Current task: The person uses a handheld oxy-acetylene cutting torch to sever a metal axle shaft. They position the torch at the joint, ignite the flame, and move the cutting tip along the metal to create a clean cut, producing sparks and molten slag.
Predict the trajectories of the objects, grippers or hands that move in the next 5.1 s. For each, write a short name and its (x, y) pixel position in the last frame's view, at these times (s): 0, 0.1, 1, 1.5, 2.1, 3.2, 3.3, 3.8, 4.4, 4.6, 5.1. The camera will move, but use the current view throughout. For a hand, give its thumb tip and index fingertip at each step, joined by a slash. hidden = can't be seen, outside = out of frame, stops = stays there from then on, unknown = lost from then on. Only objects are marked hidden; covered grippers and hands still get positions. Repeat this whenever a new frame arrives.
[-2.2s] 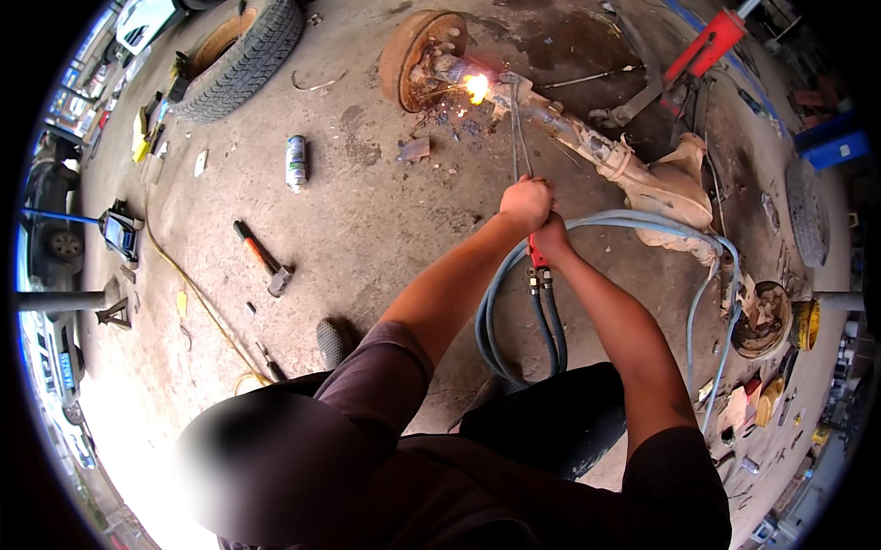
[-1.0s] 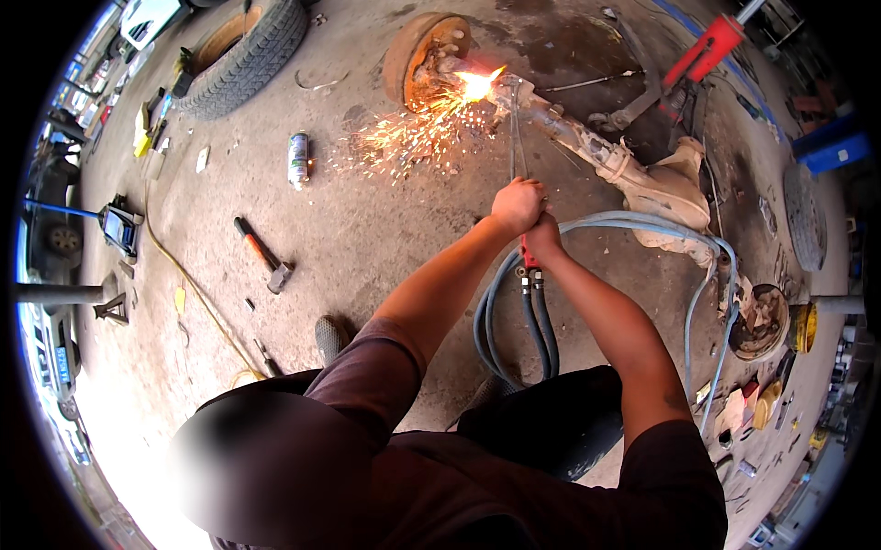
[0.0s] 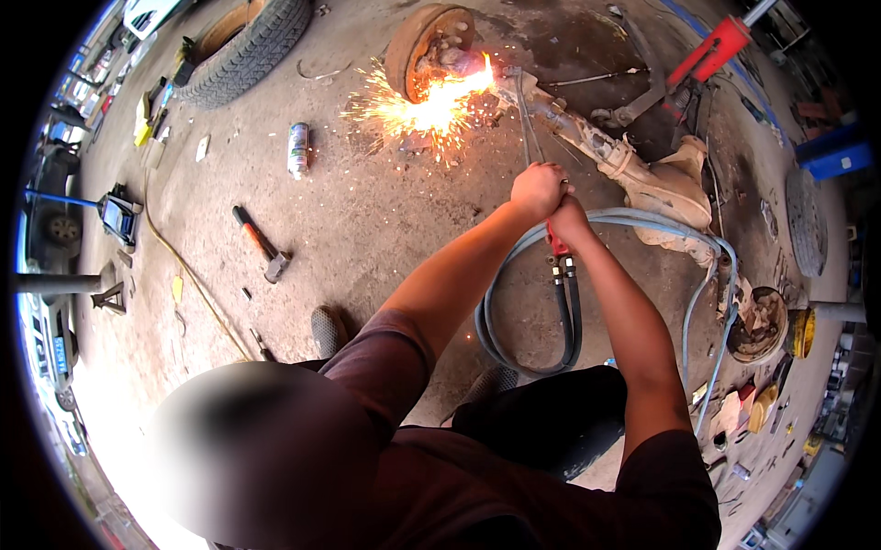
red-handled cutting torch: (545, 197) (551, 196) (547, 201) (544, 201) (545, 198) (533, 180) (548, 197) (682, 270) (625, 217) (628, 232) (628, 236)
blue-grey twin gas hoses: (485, 305) (492, 305) (495, 304) (494, 304) (496, 303) (596, 211) (606, 238) (601, 284) (575, 255) (569, 263) (549, 258)
left hand: (571, 190)/(559, 185) (576, 189)/(565, 183) (569, 193)/(563, 184) (567, 193)/(561, 184) (568, 191)/(562, 180) (546, 184)/(548, 176) (581, 191)/(585, 175) (573, 381)/(592, 385) (573, 313)/(571, 276) (577, 327)/(580, 304) (579, 328)/(582, 308)
right hand: (544, 205)/(544, 210) (549, 203)/(550, 209) (551, 205)/(547, 213) (549, 205)/(545, 213) (548, 200)/(546, 212) (506, 202)/(516, 213) (532, 197)/(536, 210) (680, 257)/(658, 268) (604, 208)/(604, 229) (608, 224)/(607, 240) (609, 225)/(607, 241)

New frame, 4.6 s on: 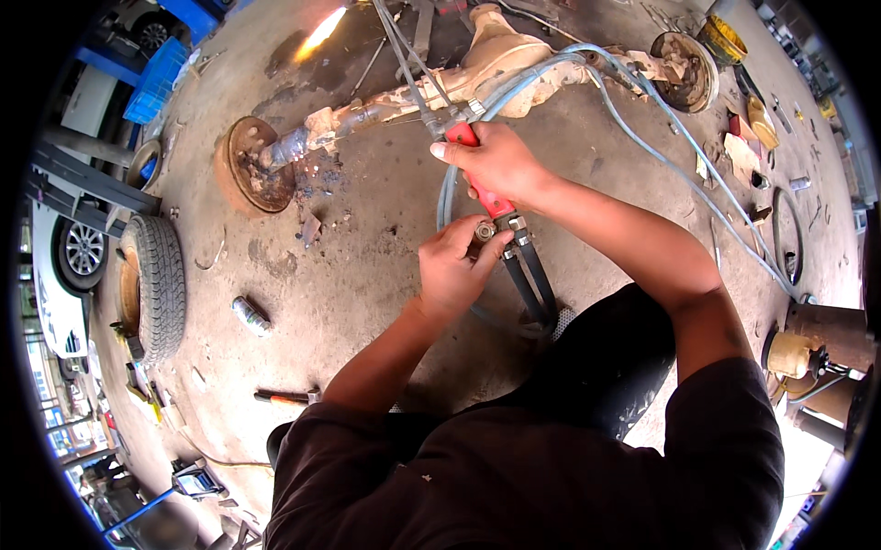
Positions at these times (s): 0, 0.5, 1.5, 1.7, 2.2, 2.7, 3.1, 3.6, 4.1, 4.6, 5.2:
red-handled cutting torch: (460, 135) (465, 137) (479, 141) (479, 142) (462, 163) (413, 171) (350, 194) (390, 150) (638, 112) (745, 239) (807, 217)
blue-grey twin gas hoses: (446, 203) (433, 216) (425, 245) (429, 249) (434, 245) (487, 127) (473, 149) (550, 126) (692, 297) (616, 227) (729, 170)
left hand: (506, 236)/(489, 220) (505, 237)/(492, 221) (528, 242)/(505, 220) (547, 266)/(538, 246) (547, 262)/(550, 250) (503, 265)/(503, 263) (461, 318)/(450, 307) (463, 296)/(456, 290) (619, 272)/(613, 267) (679, 285)/(680, 277) (764, 243)/(749, 223)
right hand: (436, 149)/(456, 157) (441, 148)/(461, 157) (454, 151)/(476, 162) (455, 152)/(476, 162) (439, 182)/(457, 184) (403, 169)/(415, 181) (467, 95)/(474, 106) (643, 63)/(642, 71) (782, 512)/(779, 513) (708, 287)/(701, 275) (797, 220)/(785, 213)

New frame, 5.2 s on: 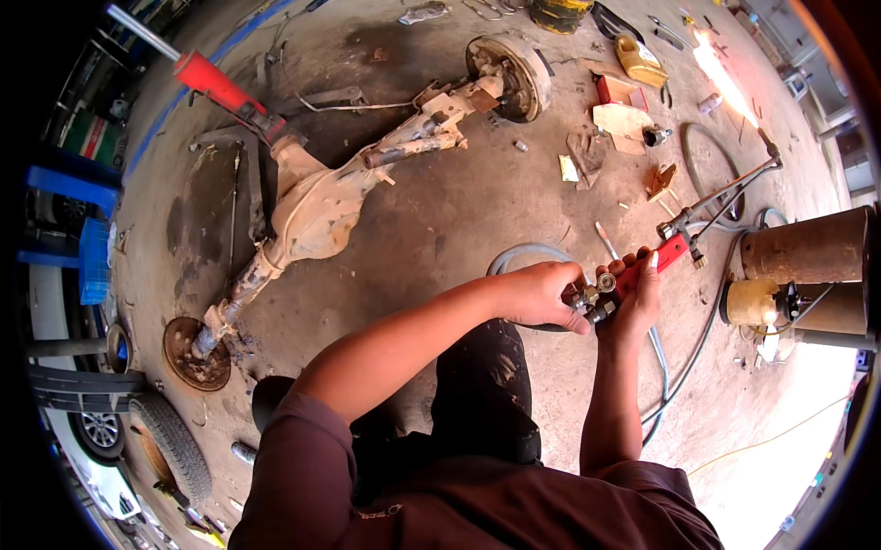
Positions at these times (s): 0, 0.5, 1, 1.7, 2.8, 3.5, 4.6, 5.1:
red-handled cutting torch: (676, 246) (695, 205) (632, 142) (514, 88) (628, 137) (551, 192) (559, 244) (577, 241)
blue-grey twin gas hoses: (527, 250) (518, 245) (479, 200) (458, 227) (504, 223) (419, 320) (444, 300) (474, 279)
left hand: (585, 333)/(578, 293) (439, 288)/(434, 259) (452, 265)/(461, 250) (499, 281)/(494, 261) (550, 294)/(550, 259) (388, 445)/(388, 431) (478, 416)/(472, 404) (518, 394)/(505, 375)
right hand: (657, 258)/(641, 250) (655, 220)/(659, 218) (587, 182)/(601, 173) (477, 128)/(484, 119) (622, 131)/(616, 151) (541, 180)/(523, 206) (558, 234)/(549, 258) (573, 233)/(571, 255)

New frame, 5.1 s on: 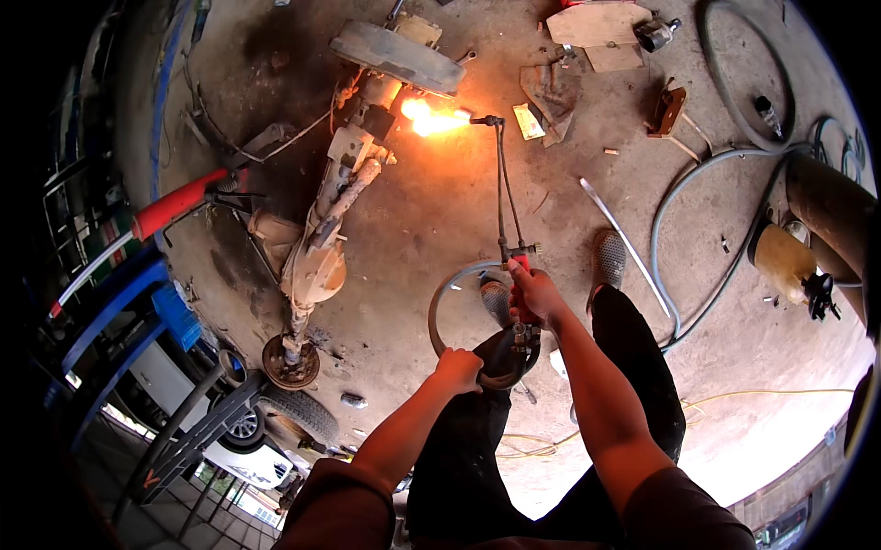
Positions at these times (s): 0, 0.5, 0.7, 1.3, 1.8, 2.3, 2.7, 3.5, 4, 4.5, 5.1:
red-handled cutting torch: (519, 263) (521, 256) (520, 251) (549, 180) (558, 182) (537, 138) (564, 149) (669, 85) (644, 107) (625, 97) (628, 91)
blue-grey twin gas hoses: (440, 291) (472, 291) (486, 284) (550, 240) (563, 244) (673, 279) (667, 291) (604, 250) (619, 310) (601, 289) (612, 298)
left hand: (478, 393)/(471, 375) (535, 383)/(530, 372) (559, 357)/(554, 345) (645, 259)/(637, 255) (642, 279)/(642, 272) (687, 251)/(692, 234) (644, 270)/(628, 262) (575, 177)/(558, 188) (597, 240)/(574, 232) (591, 228)/(567, 219) (595, 234)/(575, 222)
right hand: (512, 259)/(513, 280) (513, 260)/(515, 278) (513, 258)/(520, 273) (546, 193)/(553, 195) (560, 200)/(556, 194) (544, 162)/(548, 149) (565, 179)/(569, 171) (643, 86)/(655, 99) (621, 107)/(622, 110) (598, 106)/(612, 110) (603, 97)/(609, 101)

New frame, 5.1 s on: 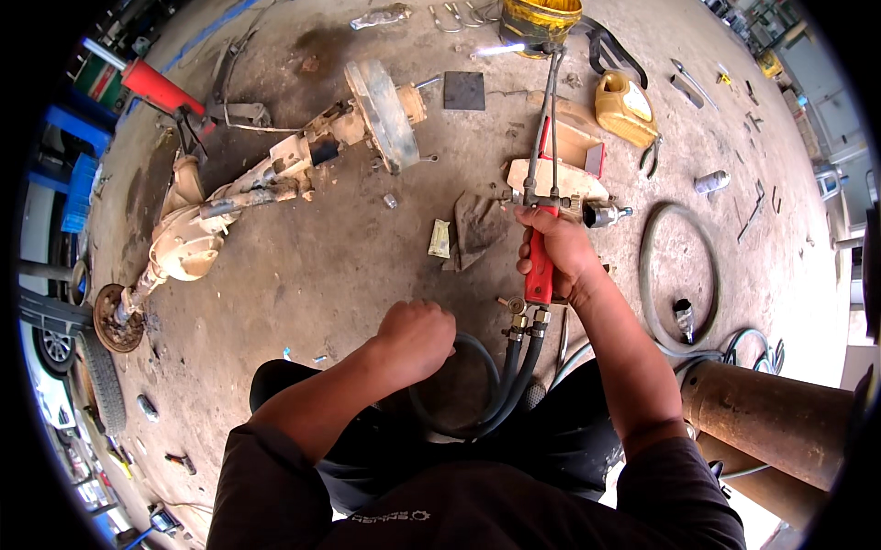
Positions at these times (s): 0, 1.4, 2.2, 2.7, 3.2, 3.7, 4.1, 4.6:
red-handled cutting torch: (545, 214) (422, 260) (416, 241) (413, 233) (416, 226) (421, 224) stops
blue-grey twin gas hoses: (440, 423) (424, 355) (427, 369) (432, 364) stops
left hand: (449, 355)/(433, 334) (487, 436)/(487, 418) (425, 226)/(408, 202) (425, 219)/(413, 199) (431, 210)/(417, 199) (437, 205)/(419, 202) (441, 204)/(423, 198) (441, 204)/(426, 198)
right hand: (518, 209)/(523, 220) (417, 285)/(429, 278) (401, 259)/(408, 267) (404, 262)/(408, 266) (405, 250)/(408, 258) (408, 246)/(412, 254) (416, 245)/(417, 248) (412, 246)/(418, 249)

